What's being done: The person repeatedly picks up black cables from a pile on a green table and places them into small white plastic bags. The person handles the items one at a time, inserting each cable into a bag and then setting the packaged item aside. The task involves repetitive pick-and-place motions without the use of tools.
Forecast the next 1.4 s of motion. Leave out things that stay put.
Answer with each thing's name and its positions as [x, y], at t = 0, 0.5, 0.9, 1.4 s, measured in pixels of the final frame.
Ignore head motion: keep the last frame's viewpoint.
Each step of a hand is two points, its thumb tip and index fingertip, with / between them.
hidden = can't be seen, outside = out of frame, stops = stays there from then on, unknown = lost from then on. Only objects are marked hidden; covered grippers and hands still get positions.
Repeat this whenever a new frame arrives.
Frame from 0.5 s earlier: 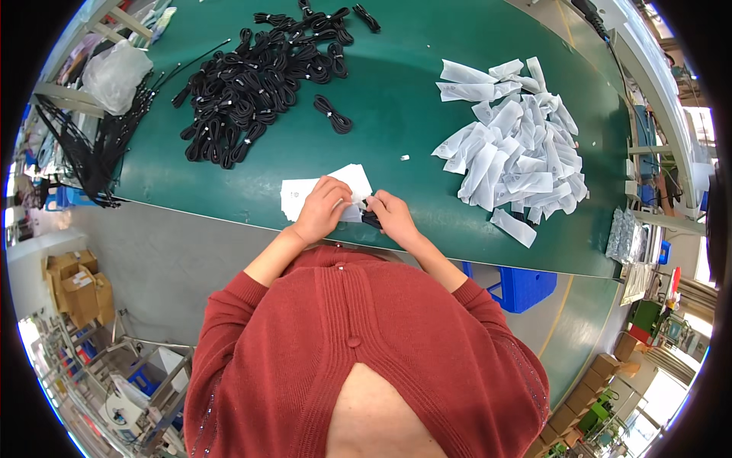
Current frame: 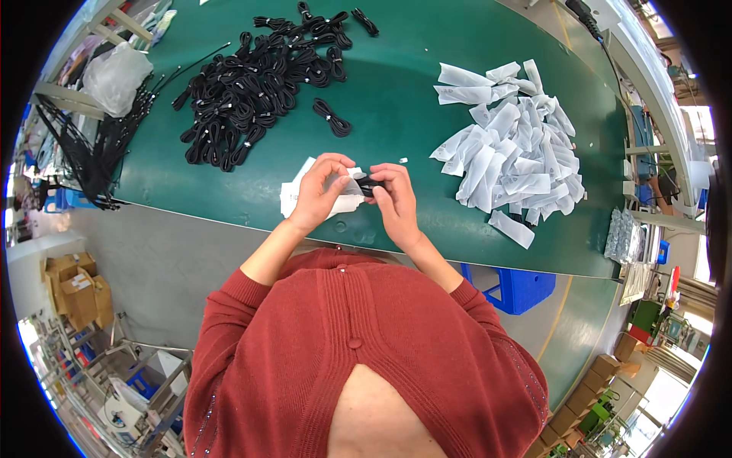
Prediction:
small white plastic bag: [334, 180] [355, 184] [368, 185] [479, 137]
left hand: [347, 178]/[344, 180] [351, 160]/[354, 165] [361, 158]/[371, 162] [348, 206]/[348, 193]
right hand: [374, 190]/[374, 177] [391, 169]/[393, 163] [380, 177]/[384, 174] [429, 132]/[432, 119]

